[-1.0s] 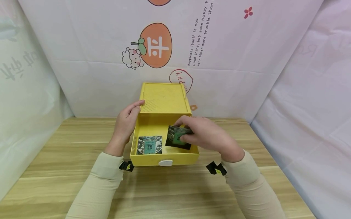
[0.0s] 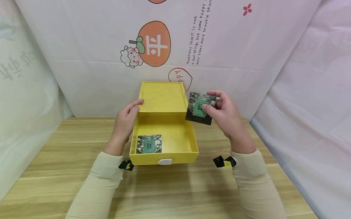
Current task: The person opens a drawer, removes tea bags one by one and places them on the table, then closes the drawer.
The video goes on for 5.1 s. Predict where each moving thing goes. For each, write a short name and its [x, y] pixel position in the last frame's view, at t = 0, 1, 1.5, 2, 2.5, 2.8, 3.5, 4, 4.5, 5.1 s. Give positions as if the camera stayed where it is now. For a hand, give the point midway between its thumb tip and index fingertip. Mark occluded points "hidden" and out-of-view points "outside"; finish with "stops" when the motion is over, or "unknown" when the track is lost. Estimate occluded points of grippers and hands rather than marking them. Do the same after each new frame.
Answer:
green and black tea bag: [200, 108] [206, 111] [198, 121] [196, 127] [196, 131] stops
right hand: [208, 100] [213, 107] [206, 116] [202, 125] [203, 132] [203, 132] [203, 131] [204, 131] [205, 127] [205, 115]

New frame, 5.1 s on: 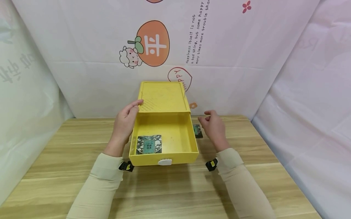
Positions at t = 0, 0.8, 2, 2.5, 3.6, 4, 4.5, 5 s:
right hand: [205, 115] [189, 112] [161, 137] [159, 141] [158, 141] [157, 143] [157, 148] [157, 143]

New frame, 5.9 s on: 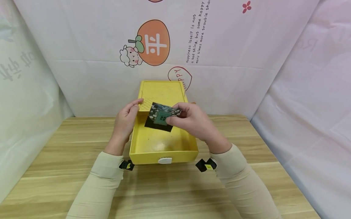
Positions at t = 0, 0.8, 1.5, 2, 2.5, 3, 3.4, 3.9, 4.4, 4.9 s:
green and black tea bag: [162, 117] [193, 98] [205, 100] [206, 107] [207, 111] [209, 116] [210, 120] [210, 126] [210, 129] [209, 130]
right hand: [172, 120] [200, 98] [211, 99] [213, 106] [215, 111] [218, 116] [218, 121] [219, 126] [219, 130] [219, 133]

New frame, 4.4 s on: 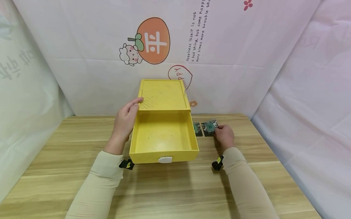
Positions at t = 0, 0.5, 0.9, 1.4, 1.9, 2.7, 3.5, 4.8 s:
right hand: [220, 129] [219, 132] [219, 134] [221, 132] [222, 132] [222, 131] [220, 121] [197, 108]

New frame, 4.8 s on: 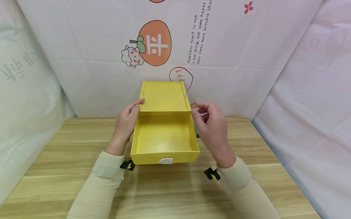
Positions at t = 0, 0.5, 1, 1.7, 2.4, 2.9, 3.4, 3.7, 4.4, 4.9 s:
yellow plastic drawer with white handle: [165, 138] [165, 138] [165, 138] [165, 138] [166, 137] [165, 132] [165, 129] [165, 128] stops
right hand: [198, 109] [187, 123] [172, 144] [164, 160] [166, 159] [166, 150] [165, 144] [166, 142] [165, 140] [165, 137]

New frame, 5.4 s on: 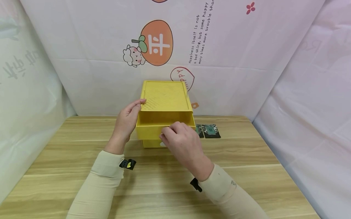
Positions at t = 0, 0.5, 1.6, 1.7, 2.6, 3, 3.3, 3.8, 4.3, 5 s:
right hand: [166, 135] [165, 132] [166, 123] [165, 122] [165, 119] [165, 118] [165, 118] [165, 118] [164, 127] [164, 130]

